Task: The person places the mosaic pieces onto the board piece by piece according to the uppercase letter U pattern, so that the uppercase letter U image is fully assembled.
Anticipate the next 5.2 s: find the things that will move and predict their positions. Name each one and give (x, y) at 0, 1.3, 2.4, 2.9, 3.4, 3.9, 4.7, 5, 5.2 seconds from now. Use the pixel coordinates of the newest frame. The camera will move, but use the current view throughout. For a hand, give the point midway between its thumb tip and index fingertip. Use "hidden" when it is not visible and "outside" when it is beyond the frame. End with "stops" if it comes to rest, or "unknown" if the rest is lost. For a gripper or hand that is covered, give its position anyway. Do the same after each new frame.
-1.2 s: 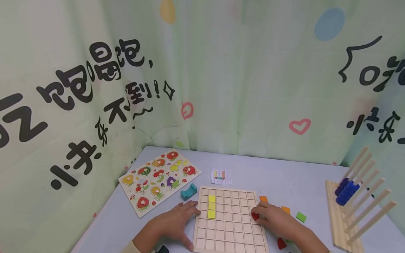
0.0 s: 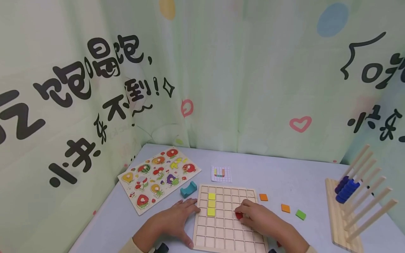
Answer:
red quarter-circle mosaic piece: (239, 216) (220, 219) (213, 221) stops
right hand: (241, 215) (222, 219) (215, 221) (213, 221) (214, 221) (214, 220) (221, 220) (229, 220) (235, 219)

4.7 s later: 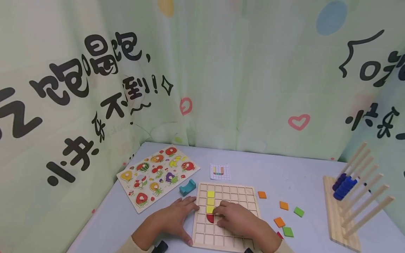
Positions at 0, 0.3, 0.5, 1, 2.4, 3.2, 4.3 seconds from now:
right hand: (220, 218) (228, 217) (234, 216) (248, 215) (281, 223) (288, 232) (292, 232)

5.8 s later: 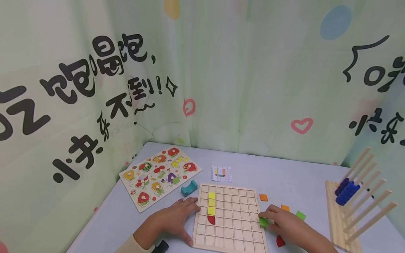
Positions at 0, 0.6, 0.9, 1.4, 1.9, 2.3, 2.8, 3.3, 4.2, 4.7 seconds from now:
green square mosaic piece: (264, 222) (247, 221) (239, 222) (230, 222) (224, 221) (222, 221) stops
right hand: (266, 221) (250, 220) (242, 221) (234, 221) (228, 220) stops

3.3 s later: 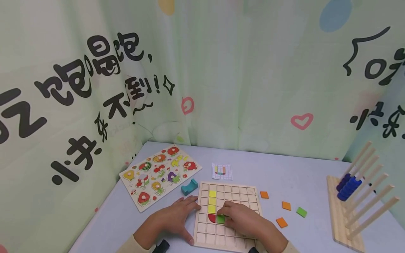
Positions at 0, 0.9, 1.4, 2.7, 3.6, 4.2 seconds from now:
right hand: (225, 218) (225, 219) (227, 219) (281, 212) (296, 210) (297, 213)

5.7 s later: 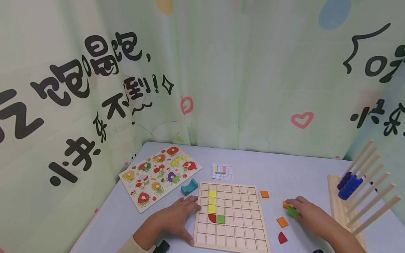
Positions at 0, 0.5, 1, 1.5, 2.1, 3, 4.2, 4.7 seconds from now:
green square mosaic piece: (292, 212) (283, 211) (274, 210) (265, 211) (255, 211) (240, 215) (231, 220) (230, 220)
right hand: (293, 209) (285, 210) (275, 210) (267, 209) (257, 210) (243, 214) (234, 217) (233, 219)

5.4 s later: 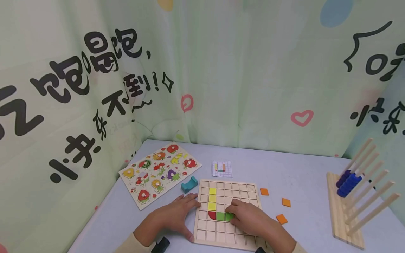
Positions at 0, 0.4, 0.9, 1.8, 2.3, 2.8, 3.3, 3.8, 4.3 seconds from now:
red quarter-circle mosaic piece: (281, 235) (281, 235) (281, 235) (281, 235) (281, 235) (281, 235) (281, 232) (279, 229) (277, 228)
right hand: (232, 216) (232, 216) (239, 215) (264, 213) (275, 218) (282, 230) (283, 229) (278, 226) (280, 227)

